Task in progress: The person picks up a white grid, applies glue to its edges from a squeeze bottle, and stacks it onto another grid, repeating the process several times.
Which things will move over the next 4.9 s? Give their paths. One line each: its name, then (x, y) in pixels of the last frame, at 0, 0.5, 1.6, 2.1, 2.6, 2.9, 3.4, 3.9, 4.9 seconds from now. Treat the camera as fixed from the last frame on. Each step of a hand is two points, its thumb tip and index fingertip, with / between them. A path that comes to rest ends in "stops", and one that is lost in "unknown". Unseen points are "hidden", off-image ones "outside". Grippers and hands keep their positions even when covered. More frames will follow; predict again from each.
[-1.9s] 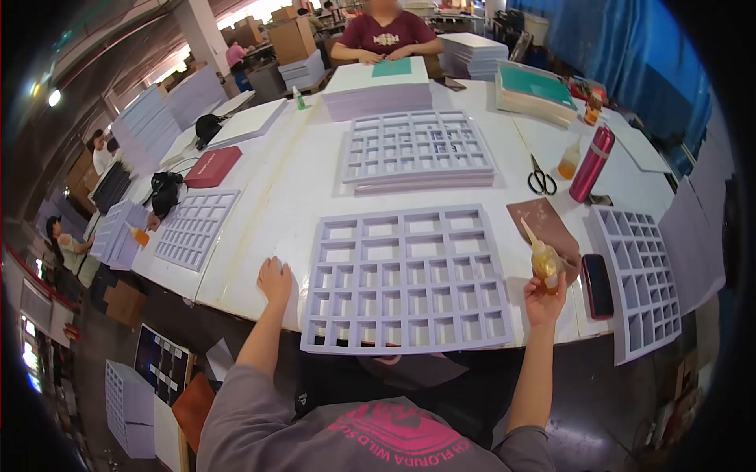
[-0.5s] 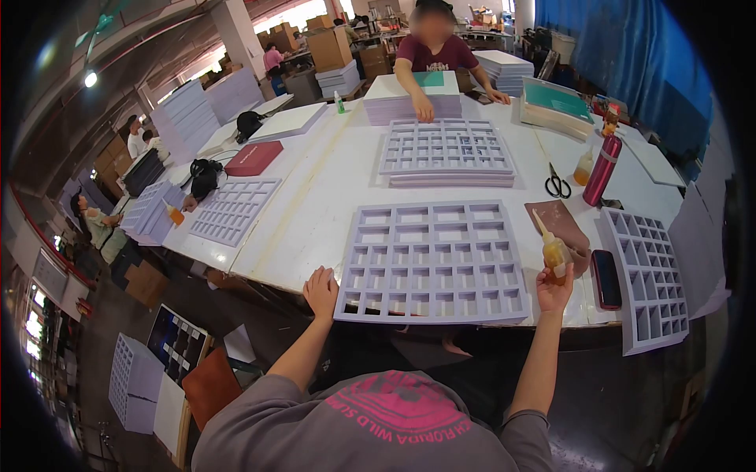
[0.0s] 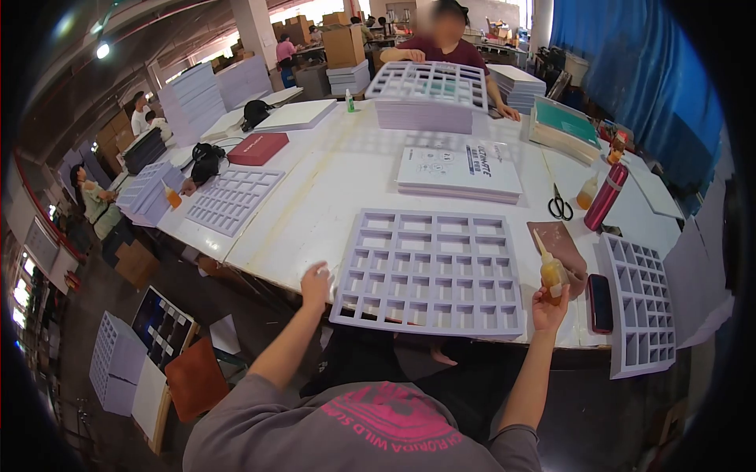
squeeze bottle of amber glue: (550, 274) (549, 274) (552, 278) (571, 252) (500, 221) (493, 214) (498, 213) (479, 234) (496, 254)
white foam grid: (429, 270) (429, 270) (429, 270) (440, 289) (450, 300) (447, 299) (448, 298) (451, 298) (445, 296)
left hand: (329, 272)/(327, 262) (389, 396)/(439, 329) (349, 278)/(338, 261) (396, 323)/(402, 321) (408, 353)/(419, 360) (408, 353)/(418, 357) (407, 353)/(416, 356) (407, 353)/(417, 356) (398, 340)/(408, 344)
right hand: (569, 285)/(555, 277) (566, 285)/(553, 276) (569, 287)/(553, 275) (585, 260)/(575, 254) (505, 219)/(517, 221) (498, 212)/(509, 214) (499, 211)/(512, 213) (484, 232)/(494, 233) (504, 254)/(511, 255)

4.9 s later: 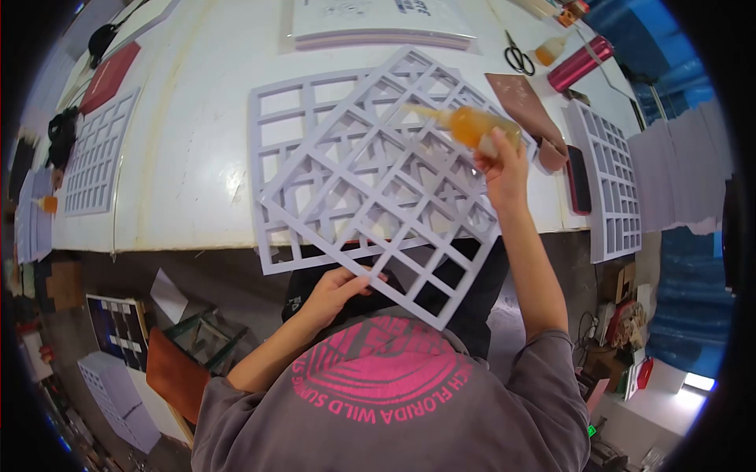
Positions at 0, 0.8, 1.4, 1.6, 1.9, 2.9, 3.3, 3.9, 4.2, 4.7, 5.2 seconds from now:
squeeze bottle of amber glue: (480, 129) (493, 153) (420, 253) (511, 189) (561, 168) (494, 266) (574, 204) (494, 291) (453, 317) (377, 103) (327, 100)
white foam grid: (399, 182) (401, 180) (397, 177) (395, 171) (396, 168) (394, 169) (395, 169) (389, 178) (383, 178) (366, 186) (365, 186)
left hand: (366, 278)/(379, 275) (383, 295)/(393, 286) (384, 294)/(393, 285) (355, 275)/(368, 266) (359, 281)/(370, 271) (352, 278)/(361, 265) (327, 271)/(339, 249) (327, 268)/(340, 248) (325, 269)/(340, 249) (246, 239)/(263, 229) (251, 248)/(264, 228)
right hand: (497, 133)/(498, 129) (507, 154)/(512, 151) (443, 254)/(442, 232) (531, 198)/(526, 188) (570, 171)/(576, 175) (522, 270)/(504, 258) (585, 210)/(587, 211) (507, 299)/(514, 281) (475, 321)/(471, 291) (389, 104)/(404, 92) (332, 95)/(349, 85)

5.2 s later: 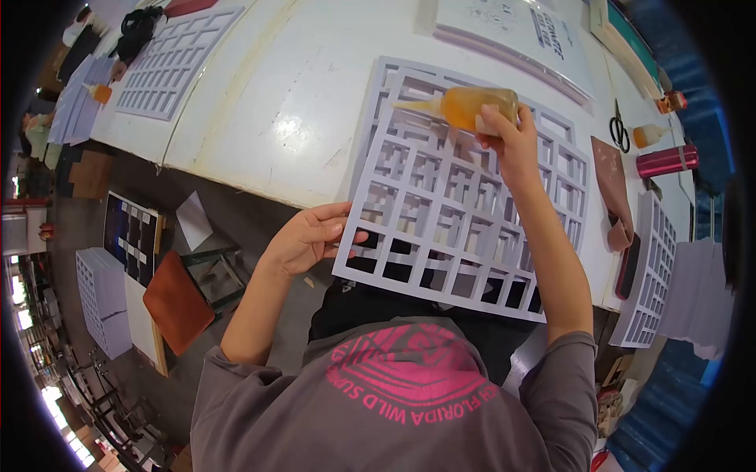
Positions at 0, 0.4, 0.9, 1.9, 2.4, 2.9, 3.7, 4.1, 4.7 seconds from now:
squeeze bottle of amber glue: (475, 109) (440, 248) (529, 112) (538, 185) (548, 184) (541, 250) (524, 292) (588, 261) (591, 270)
white foam grid: (463, 201) (456, 195) (454, 186) (438, 186) (442, 187) (440, 185) (442, 184) (431, 172) (436, 173)
left hand: (342, 224)/(358, 207) (344, 224)/(359, 205) (273, 187)/(312, 181) (287, 202)/(292, 178) (298, 212)/(299, 182) (283, 192)/(285, 166) (292, 185)/(293, 154) (281, 167)/(283, 138) (290, 167)/(295, 141)
right hand: (488, 109)/(497, 102) (455, 256)/(466, 220) (543, 116)/(544, 116) (557, 195)/(555, 180) (560, 193)/(565, 184) (564, 256)/(556, 239) (535, 302)/(546, 280) (604, 272)/(598, 261) (600, 280)/(603, 268)

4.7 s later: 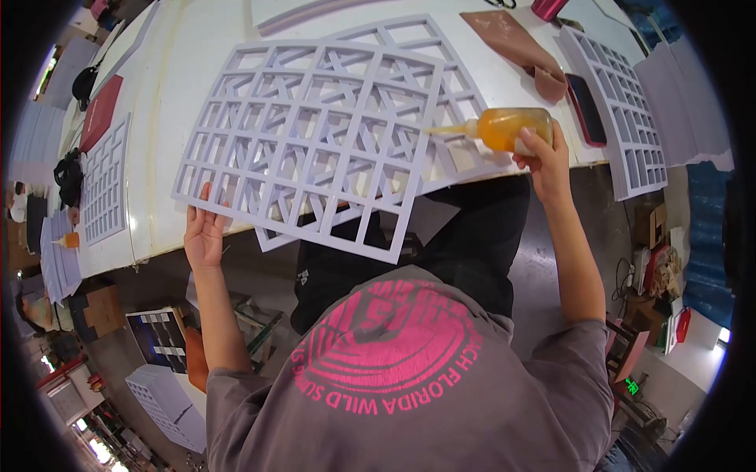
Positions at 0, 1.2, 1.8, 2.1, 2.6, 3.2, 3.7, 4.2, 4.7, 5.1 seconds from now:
squeeze bottle of amber glue: (510, 129) (543, 85) (548, 86) (547, 86) (546, 87) (546, 90) (539, 90) (537, 85) (534, 85) (519, 84)
white foam grid: (310, 142) outside outside outside outside outside outside outside hidden hidden
left hand: (199, 210)/(195, 189) (258, 43)/(247, 31) (526, 21)/(529, 43) unknown
right hand: (525, 131)/(529, 119) (569, 105)/(549, 92) (571, 102)/(552, 89) (569, 104)/(549, 90) (570, 104)/(548, 91) (571, 110)/(549, 95) (565, 108)/(545, 92) (565, 102)/(542, 88) (560, 103)/(541, 88) (550, 96)/(529, 88)

